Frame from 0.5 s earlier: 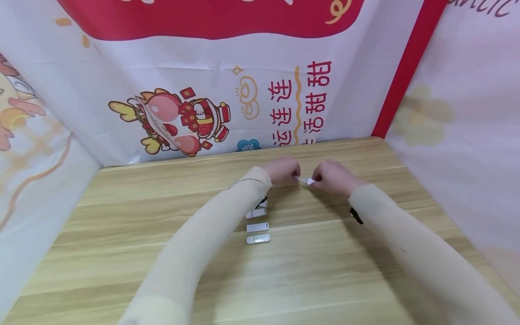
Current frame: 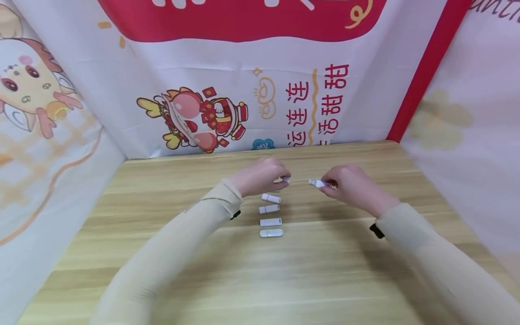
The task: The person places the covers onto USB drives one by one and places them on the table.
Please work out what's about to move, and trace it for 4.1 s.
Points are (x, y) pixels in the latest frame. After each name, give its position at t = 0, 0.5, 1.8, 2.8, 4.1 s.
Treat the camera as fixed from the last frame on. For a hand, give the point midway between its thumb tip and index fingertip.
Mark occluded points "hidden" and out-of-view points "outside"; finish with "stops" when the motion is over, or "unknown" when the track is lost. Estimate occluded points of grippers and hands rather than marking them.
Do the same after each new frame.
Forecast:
white USB drive: (318, 183) (300, 199) (284, 240) (279, 246) (275, 247)
small white USB cap: (286, 180) (259, 197) (251, 245) (254, 248) (259, 248)
left hand: (283, 184) (260, 201) (251, 245) (255, 247) (259, 248)
right hand: (316, 188) (298, 205) (281, 242) (275, 248) (271, 248)

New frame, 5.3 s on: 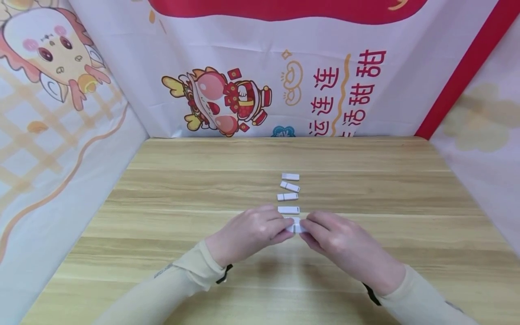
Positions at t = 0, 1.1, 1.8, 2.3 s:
white USB drive: (301, 228) (294, 166) (291, 165) (292, 169)
small white USB cap: (291, 228) (288, 165) (286, 165) (285, 169)
left hand: (289, 229) (286, 169) (282, 167) (282, 167)
right hand: (296, 228) (291, 168) stops

